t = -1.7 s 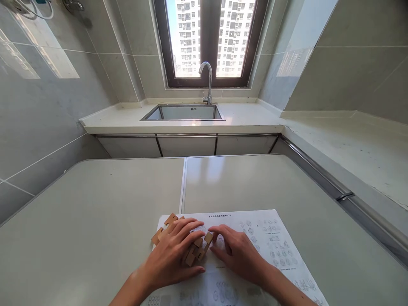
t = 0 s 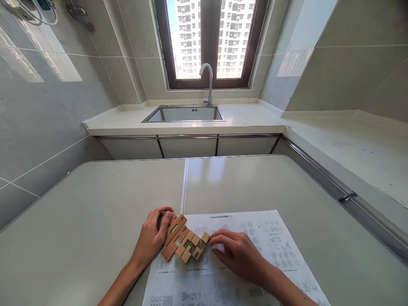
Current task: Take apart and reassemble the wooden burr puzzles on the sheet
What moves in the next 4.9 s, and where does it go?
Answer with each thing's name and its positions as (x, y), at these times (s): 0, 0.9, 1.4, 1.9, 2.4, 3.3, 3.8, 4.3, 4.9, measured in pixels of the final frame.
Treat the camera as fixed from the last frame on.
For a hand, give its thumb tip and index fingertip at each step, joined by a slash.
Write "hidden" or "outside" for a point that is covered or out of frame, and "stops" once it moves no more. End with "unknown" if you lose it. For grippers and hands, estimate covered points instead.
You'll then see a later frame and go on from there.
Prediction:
dark flat-piece wooden cross puzzle: (174, 235) (166, 233) (166, 233) (166, 233) (166, 233) (166, 229) (165, 229) (169, 223) (163, 226)
left hand: (170, 213)/(173, 212) (159, 210)/(162, 209) (148, 207)/(149, 199) (139, 206)/(138, 195) (138, 205)/(136, 194) (167, 232)/(172, 212) (167, 239)/(168, 232) (162, 236)/(163, 236) (155, 235)/(153, 241)
right hand: (217, 248)/(212, 250) (209, 253)/(196, 253) (212, 231)/(205, 233) (215, 229)/(219, 236) (210, 224)/(222, 234) (222, 236)/(226, 243) (238, 244)/(241, 254) (244, 252)/(247, 262) (248, 260)/(252, 271)

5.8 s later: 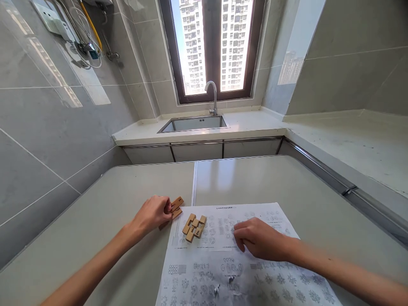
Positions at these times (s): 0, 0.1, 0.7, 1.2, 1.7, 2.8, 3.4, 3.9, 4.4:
dark flat-piece wooden cross puzzle: (175, 208) (182, 206) (230, 202) (235, 204) (241, 206) (233, 216) (229, 218) (229, 215) (228, 212)
left hand: (168, 215)/(167, 215) (175, 214)/(173, 214) (227, 214)/(225, 212) (223, 208)/(219, 211) (231, 220)/(230, 223) (223, 213)/(225, 220) (220, 211)/(222, 220) (220, 212)/(221, 221) (218, 209)/(219, 214)
right hand: (246, 238)/(244, 251) (234, 234)/(227, 235) (230, 197)/(227, 208) (245, 193)/(244, 206) (253, 189)/(252, 202) (241, 199)/(241, 214) (233, 207)/(237, 218) (232, 218)/(236, 217) (238, 203)/(233, 199)

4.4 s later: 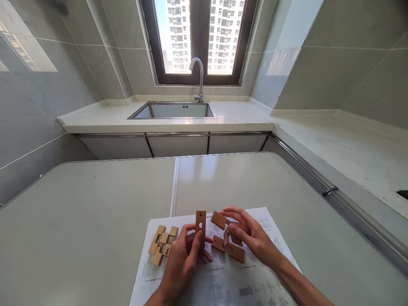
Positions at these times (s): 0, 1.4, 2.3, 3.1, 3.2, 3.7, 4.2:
left hand: (204, 232)/(205, 234) (203, 245)/(208, 221) (204, 239)/(210, 222) (206, 244)/(208, 230) (206, 244)/(208, 230) (206, 243)/(207, 227) (208, 244)/(213, 233)
right hand: (230, 223)/(223, 214) (221, 233)/(217, 230) (220, 248)/(216, 240) (215, 258)/(216, 254) (214, 259)/(216, 254) (212, 260)/(215, 259) (216, 260)/(220, 259)

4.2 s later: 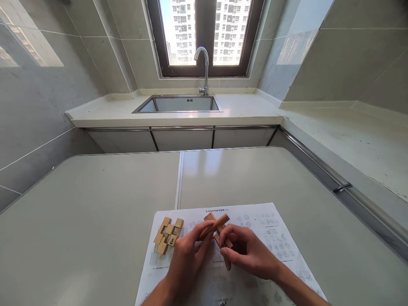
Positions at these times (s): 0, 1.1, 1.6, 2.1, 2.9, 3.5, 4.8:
dark flat-piece wooden cross puzzle: (215, 227) (223, 246) (213, 234) (212, 241) (216, 239) (218, 256) (210, 258)
left hand: (212, 236)/(216, 225) (222, 252)/(227, 236) (207, 229)/(215, 241) unknown
right hand: (220, 252)/(224, 250) (238, 231)/(232, 235) (225, 229)/(228, 229) (222, 241)/(227, 241) (236, 222)/(232, 225) (233, 240)/(228, 238) (219, 247)/(222, 248)

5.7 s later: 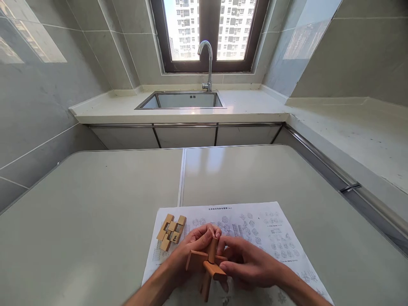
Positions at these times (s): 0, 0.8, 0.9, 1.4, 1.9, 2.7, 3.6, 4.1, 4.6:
dark flat-piece wooden cross puzzle: (210, 264) (255, 197) (258, 197) (266, 197) stops
light notched-block wooden burr puzzle: (171, 232) (171, 232) (171, 232) (171, 232) (171, 232) (175, 236) (220, 236) (212, 234) (210, 229)
left hand: (214, 231)/(215, 244) (209, 219)/(217, 225) (209, 220)/(217, 225) (213, 225)/(218, 231) (211, 253)/(215, 250) (186, 254)/(185, 220) (232, 253)/(221, 221) (207, 254)/(205, 219) (208, 246)/(205, 214)
right hand: (219, 270)/(223, 267) (251, 200)/(249, 206) (254, 199)/(252, 203) (261, 196)/(257, 201) (229, 221)/(231, 229) (224, 228)/(227, 236) (226, 223)/(229, 231) (222, 247)/(222, 238) (223, 235)/(223, 227)

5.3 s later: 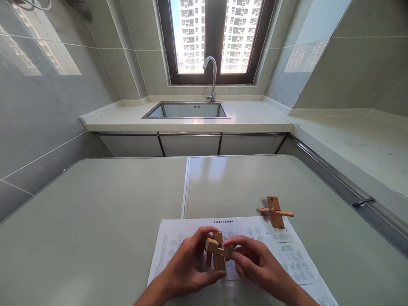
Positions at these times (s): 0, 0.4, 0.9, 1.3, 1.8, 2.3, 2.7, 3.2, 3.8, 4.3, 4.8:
light notched-block wooden burr puzzle: (218, 251) (219, 248) (219, 247) (219, 245) (219, 249) (222, 251) (222, 251) (215, 241) (215, 238) (216, 238) (218, 244)
left hand: (223, 277)/(222, 238) (221, 278)/(221, 236) (222, 279)/(222, 235) (223, 278)/(221, 234) (220, 281)/(222, 240) (217, 252)/(225, 241) (217, 252)/(225, 244) (208, 232)/(216, 230) (205, 226)/(211, 222) (205, 226)/(211, 224) (207, 230)/(213, 228)
right hand: (232, 254)/(223, 249) (232, 251)/(223, 249) (231, 244)/(224, 247) (226, 254)/(223, 248) (225, 254)/(226, 254) (227, 250)/(228, 252) (228, 249)/(227, 248) (232, 243)/(227, 242) (226, 262)/(222, 252) (228, 255)/(229, 253) (232, 269)/(226, 237)

